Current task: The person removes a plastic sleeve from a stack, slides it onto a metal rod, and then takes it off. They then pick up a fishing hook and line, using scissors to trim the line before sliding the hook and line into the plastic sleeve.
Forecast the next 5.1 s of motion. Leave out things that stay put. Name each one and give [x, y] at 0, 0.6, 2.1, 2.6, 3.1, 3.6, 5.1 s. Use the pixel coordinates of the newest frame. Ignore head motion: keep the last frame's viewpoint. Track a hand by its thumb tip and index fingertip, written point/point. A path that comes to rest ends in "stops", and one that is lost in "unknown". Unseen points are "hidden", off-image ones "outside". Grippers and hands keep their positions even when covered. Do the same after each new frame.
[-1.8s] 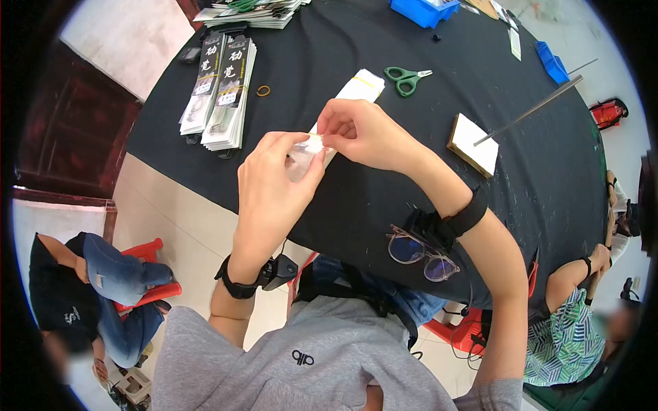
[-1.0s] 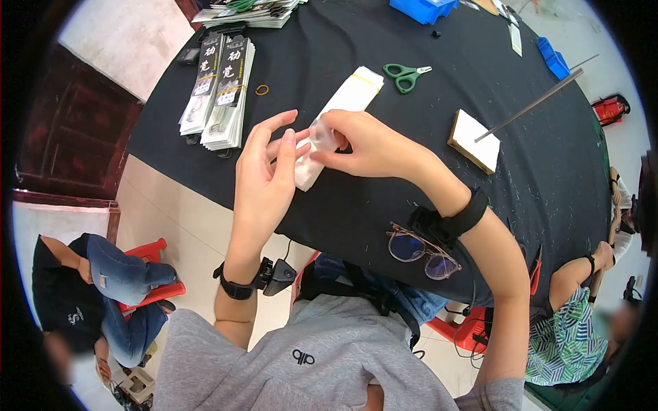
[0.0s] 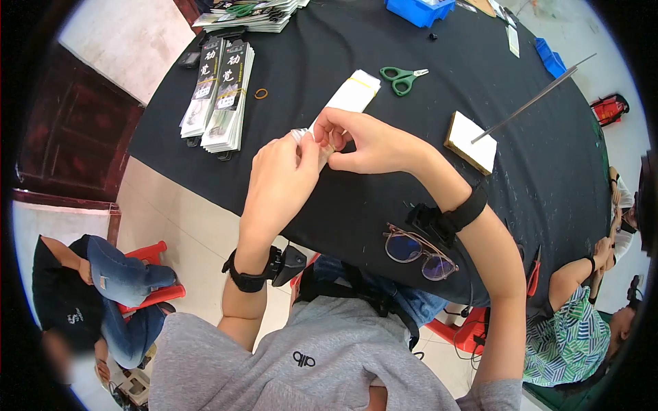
rubber-banded stack of plastic sleeves: [335, 113] [335, 113] [335, 113] [335, 113] [335, 113] [335, 113] [348, 147]
thin bunch of clear plastic sleeves: [317, 139] [319, 127] [317, 140] [326, 135] [334, 136] stops
left hand: [315, 131]/[305, 156] [308, 175]/[289, 153] [306, 116]/[320, 144] [316, 152]/[313, 145] [316, 158]/[315, 151] [313, 158]/[313, 152] [316, 122]/[322, 151]
right hand: [324, 163]/[320, 144] [319, 143]/[327, 133] [322, 148]/[326, 134] [336, 135]/[336, 124] [363, 104]/[362, 101] [379, 90]/[379, 88] [372, 111]/[372, 102]

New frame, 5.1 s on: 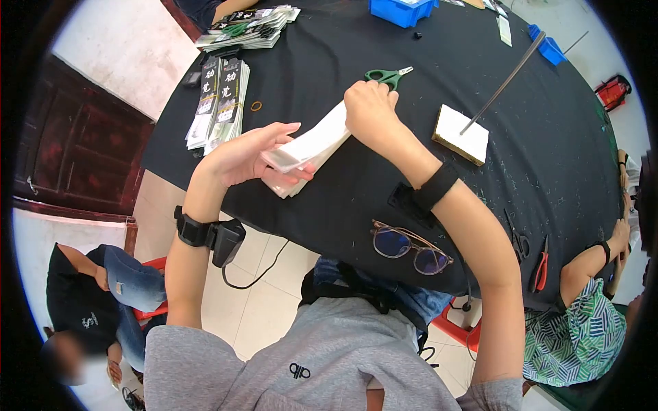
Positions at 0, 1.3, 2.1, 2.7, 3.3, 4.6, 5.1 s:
rubber-banded stack of plastic sleeves: [325, 147] [324, 150] [321, 151] [329, 152] [330, 161] [321, 145] [323, 145]
thin bunch of clear plastic sleeves: [318, 138] [313, 133] [313, 135] [309, 143] [312, 154] [288, 137] [303, 102]
left hand: [296, 127]/[309, 154] [318, 113]/[321, 138] [314, 119]/[320, 132] [323, 100]/[326, 118] [344, 119]/[345, 131] [274, 99]/[285, 119] [277, 88]/[308, 86]
right hand: [357, 113]/[357, 104] [352, 110]/[352, 101] [359, 99]/[358, 93] [353, 102]/[352, 96] [355, 102]/[356, 91] [354, 100]/[352, 96] [320, 140]/[320, 127]

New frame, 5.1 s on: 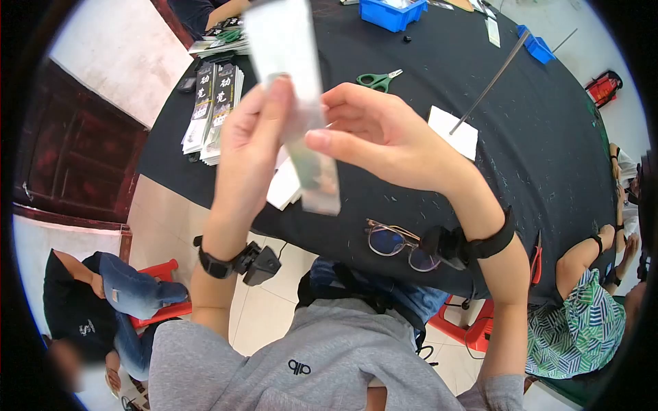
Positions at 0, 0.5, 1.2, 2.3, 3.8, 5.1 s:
rubber-banded stack of plastic sleeves: [287, 182] [287, 182] [287, 182] [287, 182] [287, 182] [344, 131]
thin bunch of clear plastic sleeves: [298, 103] [391, 117] [367, 157] [374, 159] stops
loose clear plastic sleeve: hidden [284, 160] [287, 140] [351, 153] [381, 146] [374, 158]
left hand: [275, 89]/[303, 88] [307, 131]/[290, 92] [310, 134]/[302, 137] [369, 144]/[364, 149] [386, 151]/[365, 131] [315, 168]/[295, 142]
right hand: [316, 136]/[315, 126] [387, 119]/[378, 112] [362, 145]/[364, 155] [375, 126]/[369, 113] [551, 273]/[557, 256] [504, 236]/[505, 229]

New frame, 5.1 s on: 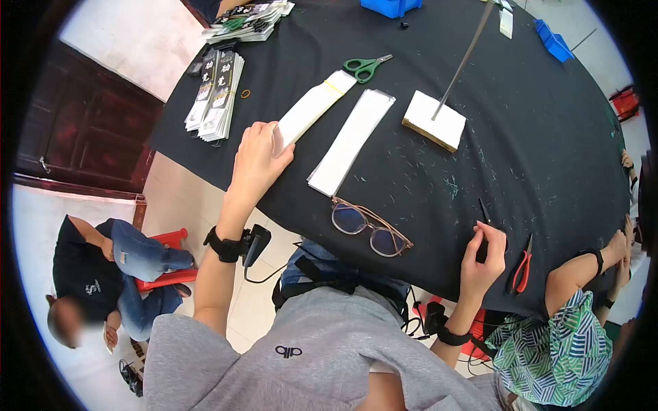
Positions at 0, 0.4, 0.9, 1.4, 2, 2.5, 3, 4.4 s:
rubber-banded stack of plastic sleeves: [305, 114] [300, 108] [292, 94] [298, 74] stops
left hand: [290, 147]/[275, 123] [284, 146]/[272, 124] [265, 139]/[256, 116] [266, 97]/[261, 66] outside outside outside outside
right hand: [481, 234]/[482, 226] [484, 233]/[485, 225] [482, 234]/[490, 224] [481, 234]/[490, 226] [590, 192]/[595, 185] [615, 145]/[611, 137] [592, 138]/[591, 134] [551, 121]/[550, 119]

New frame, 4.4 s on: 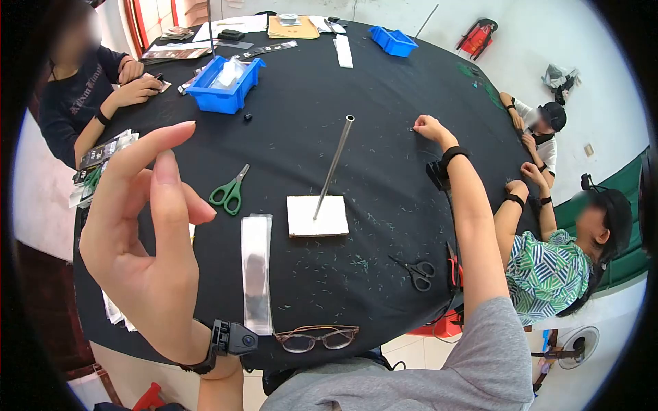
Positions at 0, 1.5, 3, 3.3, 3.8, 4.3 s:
fishing hooks with green line: hidden [396, 245] [409, 247] [406, 248] [413, 256] [404, 288]
left hand: [160, 163]/[174, 127] [385, 260]/[389, 255] [399, 241]/[384, 275] [398, 237]/[399, 253] [368, 219]/[351, 248] [390, 288]/[394, 275]
right hand: [417, 128]/[415, 126] [400, 248]/[402, 237] [404, 275]/[415, 261] [403, 265]/[411, 263] [415, 269]/[428, 264] [403, 292]/[413, 287]

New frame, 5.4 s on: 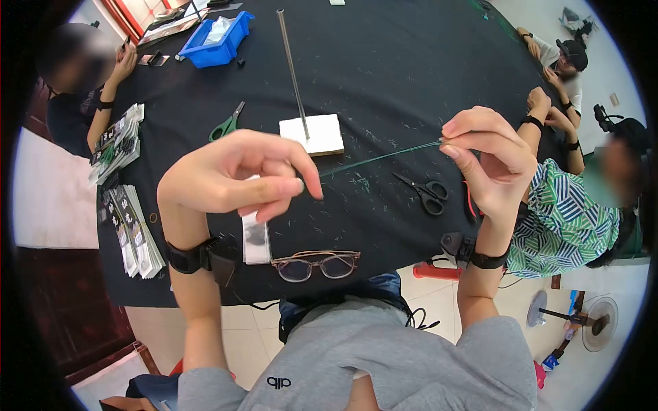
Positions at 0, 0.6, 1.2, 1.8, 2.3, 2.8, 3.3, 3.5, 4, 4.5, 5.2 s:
fishing hooks with green line: [401, 152] [322, 228] [349, 246] [342, 231] [348, 237] [345, 234] [332, 223] [334, 223] [334, 226] [347, 234] [326, 226]
red-handled pliers: [471, 200] [471, 200] [471, 200] [471, 200] [471, 200] [471, 200] [468, 190] [469, 189] [406, 228] [381, 237] [467, 178]
left hand: [298, 181]/[310, 184] [216, 219]/[223, 154] [338, 254]/[345, 249] [329, 245]/[335, 239] [339, 252]/[339, 238] [333, 245]/[339, 234] [326, 234]/[327, 225] [324, 237]/[326, 228] [326, 235]/[331, 229] [334, 247]/[337, 239] [321, 235]/[323, 228]
right hand: [444, 150]/[449, 143] [347, 233]/[348, 231] [367, 248]/[361, 242] [356, 232]/[355, 215] [349, 243]/[354, 229] [349, 243]/[356, 232] [460, 187]/[473, 184] [462, 194]/[473, 196] [391, 256]/[399, 244] [376, 263]/[383, 251] [459, 191]/[459, 195]

